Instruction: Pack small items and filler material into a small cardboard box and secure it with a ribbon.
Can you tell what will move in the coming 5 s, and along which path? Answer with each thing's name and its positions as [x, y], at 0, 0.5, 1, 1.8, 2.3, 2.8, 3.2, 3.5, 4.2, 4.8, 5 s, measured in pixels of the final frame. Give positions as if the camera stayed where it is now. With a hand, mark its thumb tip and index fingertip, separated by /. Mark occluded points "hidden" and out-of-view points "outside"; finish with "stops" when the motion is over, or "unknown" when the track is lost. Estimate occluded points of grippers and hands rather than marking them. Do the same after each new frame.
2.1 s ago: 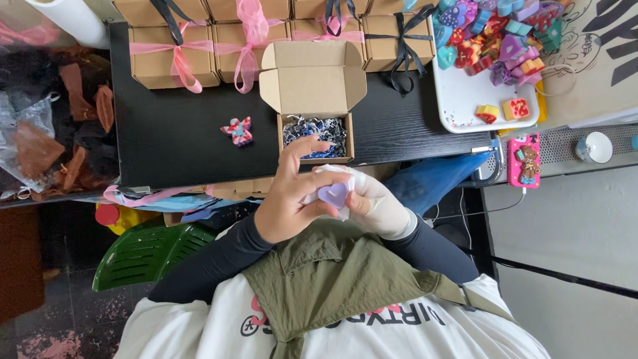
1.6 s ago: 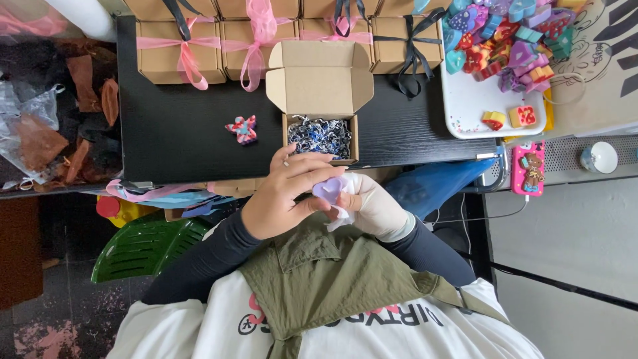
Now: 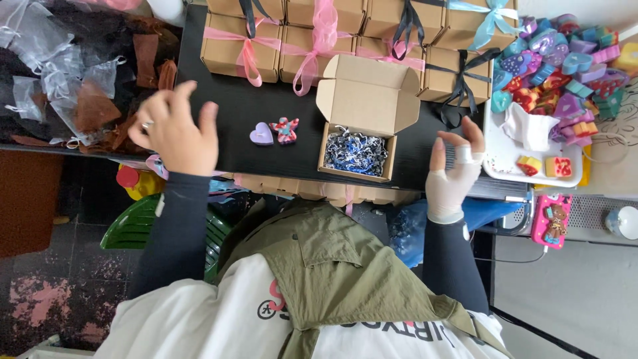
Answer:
sheer white drawstring pouch: hidden hidden hidden hidden hidden [71, 65] [71, 65] [95, 45] [85, 30] [333, 165] [332, 177]
left hand: [211, 109]/[193, 92] [148, 57]/[145, 50] [135, 37]/[130, 34] [96, 40]/[105, 22] [93, 37]/[90, 37] [101, 80]/[91, 74] [126, 90]/[97, 82] [89, 70]/[80, 48] [87, 46]/[83, 47] [305, 172]/[312, 164] [309, 186]/[314, 174]
right hand: [438, 142]/[440, 136] [430, 141]/[431, 137] [431, 142]/[431, 139] [430, 142]/[431, 139] [430, 141]/[431, 140] [430, 141]/[431, 140] [428, 140]/[428, 140] [426, 140]/[427, 140] [427, 140]/[427, 142] [337, 191]/[352, 158] [333, 193]/[346, 183]

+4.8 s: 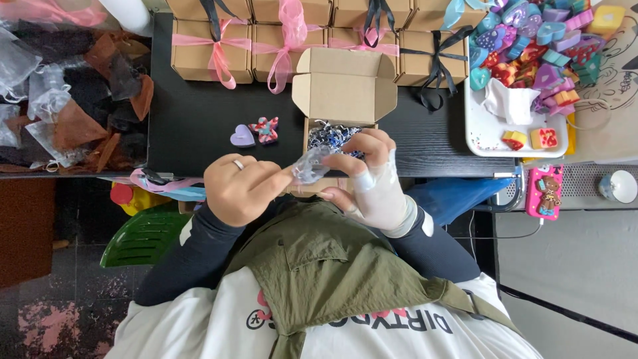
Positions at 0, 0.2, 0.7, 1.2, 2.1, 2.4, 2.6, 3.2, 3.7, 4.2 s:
purple heart-shaped piece: [242, 137] [242, 137] [242, 137] [242, 137] [267, 143] [307, 184] [318, 185] [302, 198] [314, 215] [311, 210]
sheer white drawstring pouch: [311, 167] [312, 179] [299, 214] [244, 200] [232, 191] [272, 187] [289, 185] [302, 198] [316, 212] [315, 201]
left hand: [284, 177]/[289, 168] [291, 190]/[294, 178] [266, 204]/[310, 169] [268, 223]/[260, 210] [245, 181]/[233, 179] [276, 183]/[264, 171] [289, 181]/[281, 167] [324, 207]/[310, 186] [309, 225]/[321, 196] [314, 179]/[310, 183]
right hand: [318, 192]/[329, 158] [316, 194]/[327, 183] [325, 224]/[338, 218] [264, 177]/[244, 157] [273, 162]/[259, 126] [306, 206]/[301, 170] [313, 209]/[324, 172] [311, 238]/[326, 207] [331, 222]/[340, 209] [329, 217]/[342, 195]

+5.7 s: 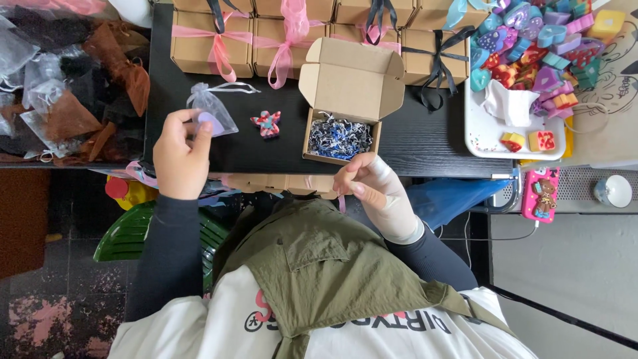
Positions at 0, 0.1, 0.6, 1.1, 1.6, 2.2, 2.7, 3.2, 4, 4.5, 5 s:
purple heart-shaped piece: [209, 124] [212, 129] [232, 125] stops
red and pink patterned star-shaped piece: [266, 124] [266, 124] [266, 124] [266, 124] [266, 124] [266, 124] [266, 124] [264, 123] [313, 183] [323, 172] [323, 167]
sheer white drawstring pouch: [211, 112] [216, 121] [230, 120] stops
sheer black drawstring pouch: hidden hidden [234, 161] [313, 159] [323, 171] [314, 206] [241, 175] [222, 175] [288, 179] [306, 169] [315, 166]
left hand: [212, 125]/[201, 116] [210, 124]/[201, 119] [207, 140]/[201, 101] [308, 170]/[289, 121] [312, 179]/[299, 146] [294, 178]/[329, 164] [264, 188]/[252, 174] [233, 175]/[225, 160] [282, 178]/[289, 160] [322, 188]/[319, 150] [340, 183]/[325, 147]
right hand: [356, 185]/[352, 171] [352, 186]/[348, 178] [341, 188]/[337, 180] [329, 180]/[343, 166] [332, 179]/[352, 163] [333, 225]/[354, 213] [264, 149]/[259, 116] [267, 140]/[279, 113] [321, 207]/[325, 170] [325, 199]/[320, 161] [324, 192]/[321, 152]

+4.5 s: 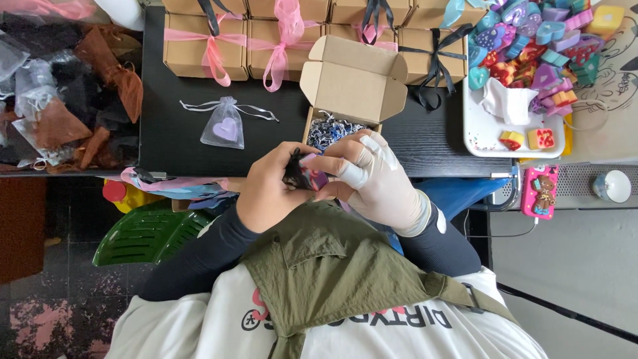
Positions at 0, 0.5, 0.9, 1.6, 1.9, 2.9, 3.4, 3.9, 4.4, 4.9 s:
red and pink patterned star-shaped piece: [313, 174] [314, 169] [309, 167] [326, 185] [339, 198] [314, 193] [309, 191] [303, 197] [318, 195] [353, 158]
sheer black drawstring pouch: [298, 171] [306, 168] [306, 170] [320, 189] [337, 201] [317, 185] [312, 184] [305, 192] [324, 191] [360, 158]
left hand: [315, 189]/[310, 151] [333, 184]/[316, 149] [335, 187]/[318, 149] [340, 210]/[330, 169] [343, 229]/[343, 181] [312, 161]/[324, 160] [299, 152]/[316, 147] [284, 146]/[299, 152] [306, 154]/[314, 138] [249, 144]/[237, 114]
right hand: [316, 201]/[309, 163] [315, 193]/[310, 154] [314, 201]/[323, 174] [334, 213]/[346, 197] [344, 210]/[359, 190] [331, 196]/[342, 190] [321, 203]/[334, 185] [338, 245]/[360, 234] [324, 195]/[327, 179] [362, 156]/[369, 148]

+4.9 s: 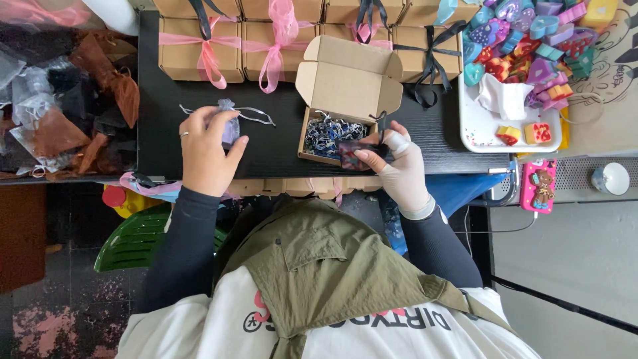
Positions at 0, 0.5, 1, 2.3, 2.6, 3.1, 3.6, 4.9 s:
purple heart-shaped piece: [229, 131] [255, 148] [302, 152] hidden hidden hidden [295, 146] [295, 146]
red and pink patterned star-shaped piece: [350, 155] [338, 167] [364, 148] hidden hidden [321, 141] stops
sheer white drawstring pouch: [228, 125] [254, 138] [303, 148] hidden hidden hidden [295, 142] [295, 142]
sheer black drawstring pouch: [357, 155] [343, 164] [366, 146] [336, 141] [337, 142] [326, 139] stops
small cardboard box with shredded filler: [337, 134] [320, 149] [313, 139] stops
left hand: [245, 144]/[233, 114] [272, 151]/[256, 128] [320, 173]/[308, 146] [324, 153]/[328, 141] [328, 154]/[330, 143] [307, 139]/[314, 131] [283, 150]/[268, 129] [293, 153]/[281, 124]
right hand: [359, 153]/[365, 145] [347, 165]/[349, 151] [376, 141]/[381, 135] [336, 168]/[357, 148] [331, 178]/[343, 161] [312, 190]/[314, 156] [324, 155]/[335, 138] [286, 172]/[298, 122]

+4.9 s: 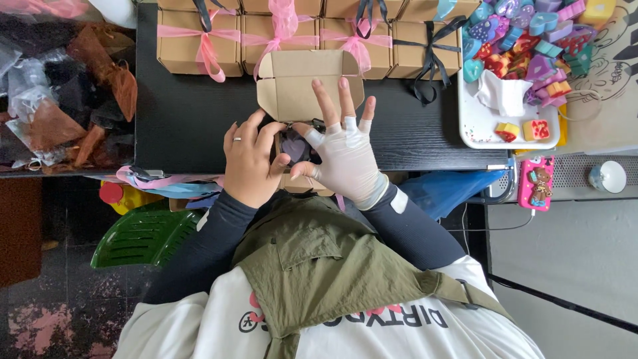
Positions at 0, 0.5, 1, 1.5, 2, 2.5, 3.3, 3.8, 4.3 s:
red and pink patterned star-shaped piece: [320, 145] [320, 145] [320, 145] [320, 145] [320, 145] [320, 145] [322, 153] [326, 158] [331, 163]
sheer white drawstring pouch: [293, 147] [293, 147] [293, 147] [293, 147] [293, 147] [293, 147] [291, 154] [292, 155] [295, 161]
sheer black drawstring pouch: [313, 151] [313, 151] [313, 151] [313, 151] [313, 151] [313, 151] [326, 152] [333, 157] [339, 162]
small cardboard box with shredded filler: [311, 143] [311, 143] [311, 143] [311, 143] [311, 143] [311, 143] [314, 152] [319, 156] [320, 162]
left hand: [292, 156]/[280, 126] [285, 164]/[279, 123] [301, 150]/[287, 136] [285, 153]/[277, 131] [268, 156]/[267, 129] [295, 145]/[281, 135] [306, 191]/[245, 119] [303, 182]/[274, 113] [306, 182]/[277, 119]
right hand: [284, 175]/[297, 125] [321, 163]/[334, 124] [320, 165]/[332, 134] [316, 176]/[316, 138] [322, 166]/[325, 125] [363, 146]/[363, 105] [348, 180]/[356, 106] [342, 205]/[359, 124] [346, 203]/[364, 122]

